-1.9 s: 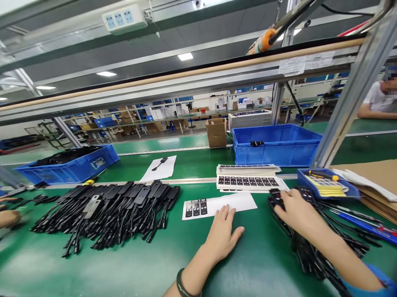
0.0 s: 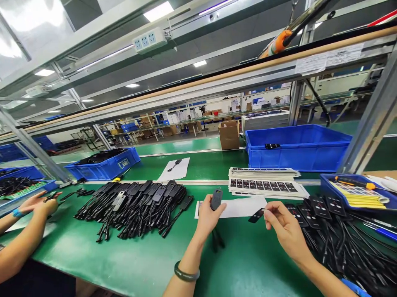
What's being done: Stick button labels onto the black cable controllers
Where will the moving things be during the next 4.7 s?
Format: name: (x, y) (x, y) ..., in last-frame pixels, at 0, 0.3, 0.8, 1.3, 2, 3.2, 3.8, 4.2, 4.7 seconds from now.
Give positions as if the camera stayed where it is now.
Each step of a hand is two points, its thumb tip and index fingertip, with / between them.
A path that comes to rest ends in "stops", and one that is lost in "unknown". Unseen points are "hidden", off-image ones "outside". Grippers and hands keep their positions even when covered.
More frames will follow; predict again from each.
black cable controller: (216, 200) (246, 215) (258, 225) (259, 228) (260, 228) (259, 229) (252, 226) (251, 221) hidden
black button label: (256, 215) (266, 213) (260, 222) (259, 225) (259, 224) (259, 226) (252, 222) (252, 219) hidden
left hand: (224, 201)/(219, 200) (253, 218)/(249, 212) (265, 239)/(259, 220) (266, 241)/(261, 222) (267, 241)/(261, 223) (262, 236)/(259, 226) (252, 218)/(253, 218) (246, 212)/(251, 211) (256, 233)/(244, 214)
right hand: (265, 211)/(266, 213) (274, 204)/(274, 210) (262, 212)/(264, 213) (260, 215)/(262, 217) (260, 215)/(262, 217) (259, 216)/(261, 210) (256, 223)/(248, 208) (251, 228)/(251, 206) (284, 206)/(282, 201)

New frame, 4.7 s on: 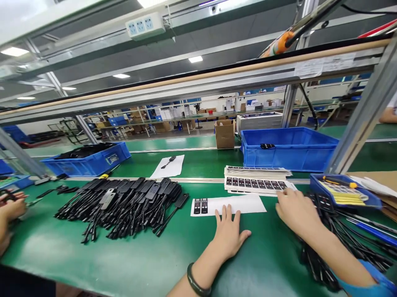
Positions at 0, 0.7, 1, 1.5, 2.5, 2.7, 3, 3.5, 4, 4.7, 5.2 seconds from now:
black cable controller: (181, 200) (181, 200) (193, 201) (217, 201) (254, 226) (255, 226) (255, 227) (257, 229) (258, 230) (256, 236) (250, 227)
black button label: (204, 206) (201, 207) (231, 214) (257, 216) (258, 222) (258, 222) (258, 223) (259, 225) (260, 226) (258, 232) (252, 225)
left hand: (252, 229)/(241, 211) (246, 229)/(243, 211) (195, 198)/(193, 193) (226, 200)/(221, 199) (262, 233)/(256, 217) (263, 233)/(257, 217) (265, 234)/(258, 218) (266, 232)/(259, 219) (265, 232)/(260, 219) (251, 217)/(259, 226) (248, 215)/(253, 220)
right hand: (279, 203)/(277, 198) (204, 198)/(204, 201) (239, 206)/(238, 209) (266, 208)/(265, 212) (265, 206)/(265, 212) (262, 209)/(262, 215) (261, 210)/(260, 215) (259, 212)/(260, 215) (261, 213)/(261, 217) (257, 213)/(254, 208) (250, 242)/(251, 203)

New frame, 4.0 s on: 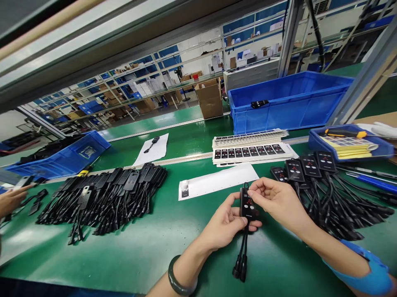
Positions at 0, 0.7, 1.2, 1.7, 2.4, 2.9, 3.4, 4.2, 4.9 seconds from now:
black cable controller: (249, 204) (247, 210) (241, 202) (239, 201) (296, 159) hidden hidden hidden hidden
black cable controller: hidden hidden hidden hidden hidden hidden hidden (193, 179) (244, 202)
black button label: (249, 204) (247, 210) (241, 202) (239, 199) hidden hidden hidden hidden hidden
black button label: (185, 189) (185, 189) (185, 189) (185, 189) (185, 189) (185, 189) (177, 186) (247, 192) (247, 201)
left hand: (254, 216)/(249, 197) (237, 198)/(248, 205) (234, 195)/(241, 199) (238, 197)/(240, 196) (233, 199)/(226, 182) (235, 205)/(226, 183) (220, 191)/(220, 178) (199, 179)/(196, 177) (255, 220)/(247, 194)
right hand: (249, 192)/(250, 194) (244, 191)/(243, 184) (237, 225)/(239, 178) (241, 201)/(236, 181) (292, 164)/(299, 154) (193, 183)/(190, 182) (174, 183)/(176, 186) (255, 190)/(259, 190) (247, 191)/(250, 192)

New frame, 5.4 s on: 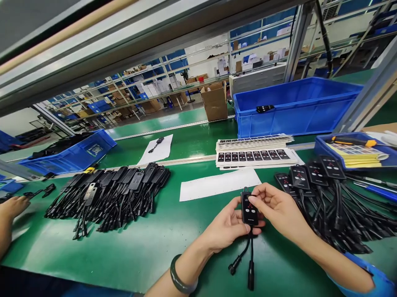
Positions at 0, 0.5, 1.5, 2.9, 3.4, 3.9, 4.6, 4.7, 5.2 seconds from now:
black cable controller: (249, 209) (250, 210) (242, 207) (307, 168) hidden hidden hidden hidden hidden
white backing strip: (220, 184) (220, 184) (220, 184) (220, 184) (217, 180) (291, 89) (300, 84) stops
left hand: (258, 228)/(252, 200) (260, 224)/(253, 199) (238, 201)/(247, 201) (251, 215)/(244, 196) (253, 233)/(250, 215) (249, 222)/(248, 212) (255, 223)/(250, 211) (256, 225)/(250, 212) (252, 228)/(247, 211)
right hand: (249, 197)/(253, 198) (250, 199)/(254, 200) (240, 213)/(241, 193) (304, 169)/(301, 163) (250, 191)/(248, 179) (316, 88)/(289, 104) (296, 202)/(297, 194) (282, 192)/(283, 189) (245, 165)/(249, 162)

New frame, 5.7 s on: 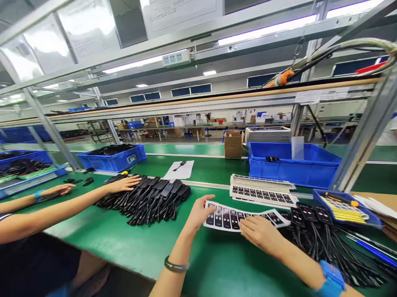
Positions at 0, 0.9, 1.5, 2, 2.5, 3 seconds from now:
full sheet of button labels: (243, 219) (257, 275) (254, 274) (239, 265) (234, 258) (235, 253)
left hand: (221, 203)/(215, 197) (206, 278)/(211, 281) (213, 275)/(209, 276) (221, 269)/(212, 265) (235, 270)/(222, 262) (242, 266)/(231, 261)
right hand: (244, 231)/(239, 227) (226, 279)/(222, 290) (226, 277)/(225, 284) (230, 265)/(229, 272) (238, 266)/(242, 270) (243, 261)/(247, 268)

